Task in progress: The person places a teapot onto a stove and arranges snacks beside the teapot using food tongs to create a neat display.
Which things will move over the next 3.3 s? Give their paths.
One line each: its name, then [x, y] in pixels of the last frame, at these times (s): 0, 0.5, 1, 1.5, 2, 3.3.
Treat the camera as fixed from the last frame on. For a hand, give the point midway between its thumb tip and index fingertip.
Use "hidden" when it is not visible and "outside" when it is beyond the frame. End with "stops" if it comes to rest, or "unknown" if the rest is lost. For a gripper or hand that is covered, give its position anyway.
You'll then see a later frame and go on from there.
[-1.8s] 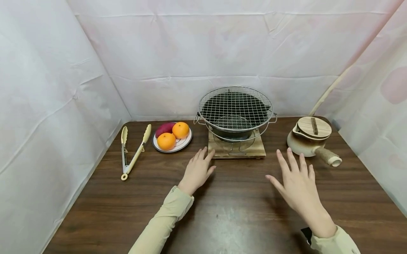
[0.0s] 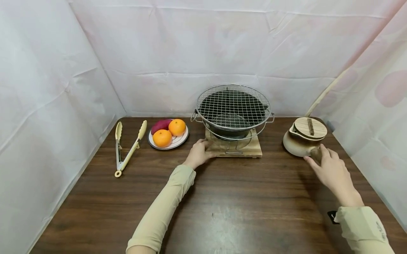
ceramic teapot with wooden lid: [305, 138] [304, 137] [303, 138] [314, 116] [304, 92] [257, 82]
right hand: [316, 149] [316, 152] [318, 158] [330, 136] [319, 108] [273, 96]

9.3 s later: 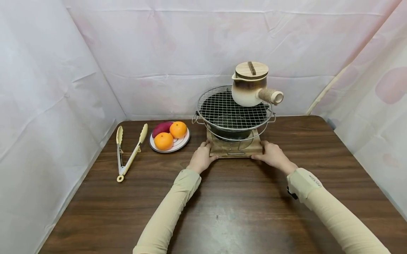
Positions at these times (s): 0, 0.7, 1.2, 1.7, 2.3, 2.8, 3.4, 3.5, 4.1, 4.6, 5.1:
left hand: [215, 150] [193, 149] [147, 150] [122, 155] [123, 153] [122, 154] [123, 153] [123, 153] [125, 155] [122, 154] [124, 149]

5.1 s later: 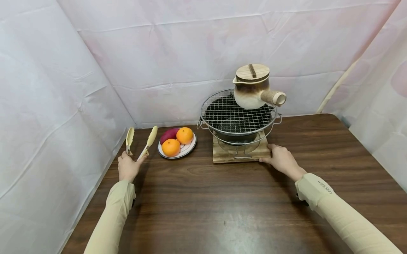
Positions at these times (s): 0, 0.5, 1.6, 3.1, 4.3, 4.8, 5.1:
cream-tipped food tongs: [136, 154] [141, 155] [157, 163] [160, 164] [154, 153] [159, 138] [167, 129]
orange: [171, 147] [171, 147] [171, 147] [172, 147] [171, 134] [178, 117] [188, 108]
left hand: [134, 155] [140, 157] [152, 169] [155, 171] [150, 158] [156, 141] [165, 132]

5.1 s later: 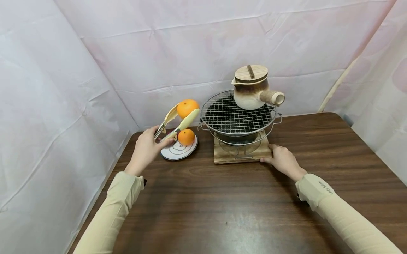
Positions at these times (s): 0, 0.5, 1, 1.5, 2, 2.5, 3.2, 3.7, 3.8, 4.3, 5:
cream-tipped food tongs: [167, 131] [186, 119] [194, 114] [197, 113] [199, 109] [201, 108] [201, 108] [197, 105] [194, 104] [175, 106] [162, 123]
orange: [188, 109] [206, 102] [214, 99] [217, 99] [218, 98] stops
left hand: [165, 134] [182, 124] [191, 121] [194, 120] [195, 115] [197, 114] [198, 113] [194, 111] [192, 109] [175, 110] [160, 129]

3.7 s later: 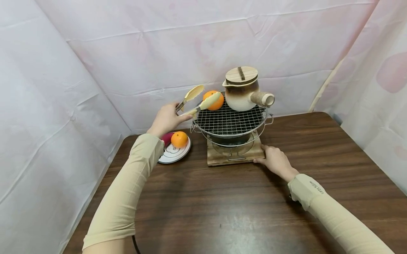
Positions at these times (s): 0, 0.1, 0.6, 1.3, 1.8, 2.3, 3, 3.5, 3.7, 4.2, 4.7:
cream-tipped food tongs: [188, 107] [185, 106] [166, 109] [154, 126] [152, 133] [154, 137] [162, 142] [164, 144] [164, 145] [168, 149] [169, 150]
left hand: [186, 113] [184, 112] [166, 113] [152, 132] [151, 139] [152, 144] [157, 146] [160, 149] [160, 149] [163, 151] [165, 152]

